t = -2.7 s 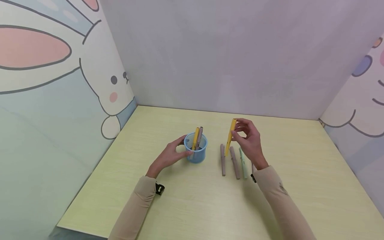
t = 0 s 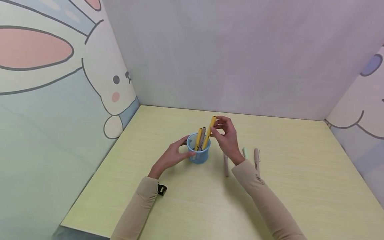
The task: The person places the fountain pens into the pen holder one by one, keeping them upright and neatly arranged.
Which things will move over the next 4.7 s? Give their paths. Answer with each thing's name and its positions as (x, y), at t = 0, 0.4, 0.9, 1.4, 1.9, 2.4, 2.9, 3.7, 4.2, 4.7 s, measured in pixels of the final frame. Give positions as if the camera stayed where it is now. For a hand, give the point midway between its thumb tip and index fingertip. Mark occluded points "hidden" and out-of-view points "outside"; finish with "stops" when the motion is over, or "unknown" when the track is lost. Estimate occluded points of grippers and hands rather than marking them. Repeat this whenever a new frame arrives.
yellow fountain pen: (209, 133) (207, 136) (204, 143) stops
right hand: (214, 123) (213, 126) (215, 127) (224, 128) (236, 132) (248, 136) (257, 139) (266, 140) (269, 143) (267, 146)

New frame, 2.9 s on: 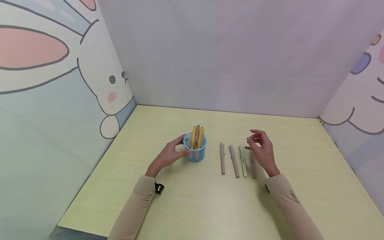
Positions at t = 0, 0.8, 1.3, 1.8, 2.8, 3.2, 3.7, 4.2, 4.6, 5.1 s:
right hand: (251, 136) (260, 138) (263, 140) (262, 144) (258, 149) (258, 149) (256, 149) (255, 150) stops

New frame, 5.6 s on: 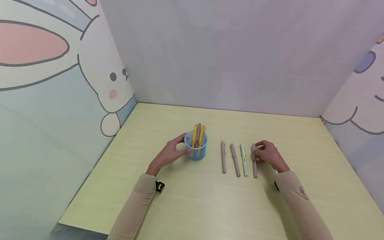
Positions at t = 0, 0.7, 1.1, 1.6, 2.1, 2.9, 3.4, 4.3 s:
grayish pink fountain pen: (254, 161) (255, 156) (255, 154) (254, 149) (250, 145) (239, 142) (234, 141) (227, 136)
right hand: (257, 150) (258, 143) (259, 141) (258, 137) (255, 134) (243, 132) (239, 131) (232, 125)

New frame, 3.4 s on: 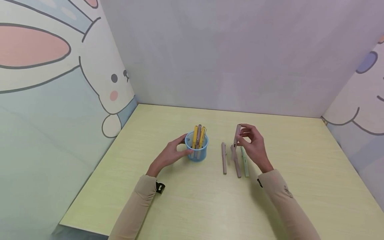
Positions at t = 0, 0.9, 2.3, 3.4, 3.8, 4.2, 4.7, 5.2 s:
grayish pink fountain pen: (236, 142) (229, 137) (217, 129) (209, 132) (202, 144) stops
right hand: (241, 132) (233, 126) (225, 119) (216, 123) (215, 125) (221, 125) (228, 127) (235, 128)

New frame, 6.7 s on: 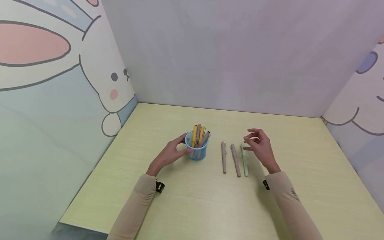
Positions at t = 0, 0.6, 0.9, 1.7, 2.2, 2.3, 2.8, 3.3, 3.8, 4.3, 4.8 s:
right hand: (248, 135) (250, 137) (250, 139) (251, 141) (249, 143) (249, 144) (247, 146) (245, 147) (243, 149) stops

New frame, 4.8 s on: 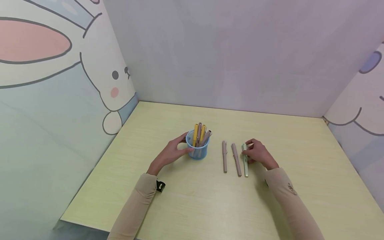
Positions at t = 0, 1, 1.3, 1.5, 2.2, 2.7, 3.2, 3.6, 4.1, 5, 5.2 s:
mint green fountain pen: (245, 160) (246, 156) (246, 153) (246, 151) (244, 146) (240, 142) (235, 139) (229, 137) (226, 134) (219, 130) (218, 131)
right hand: (245, 150) (247, 144) (248, 142) (249, 140) (249, 134) (245, 131) (241, 129) (236, 127) (233, 124) (229, 122) (227, 123)

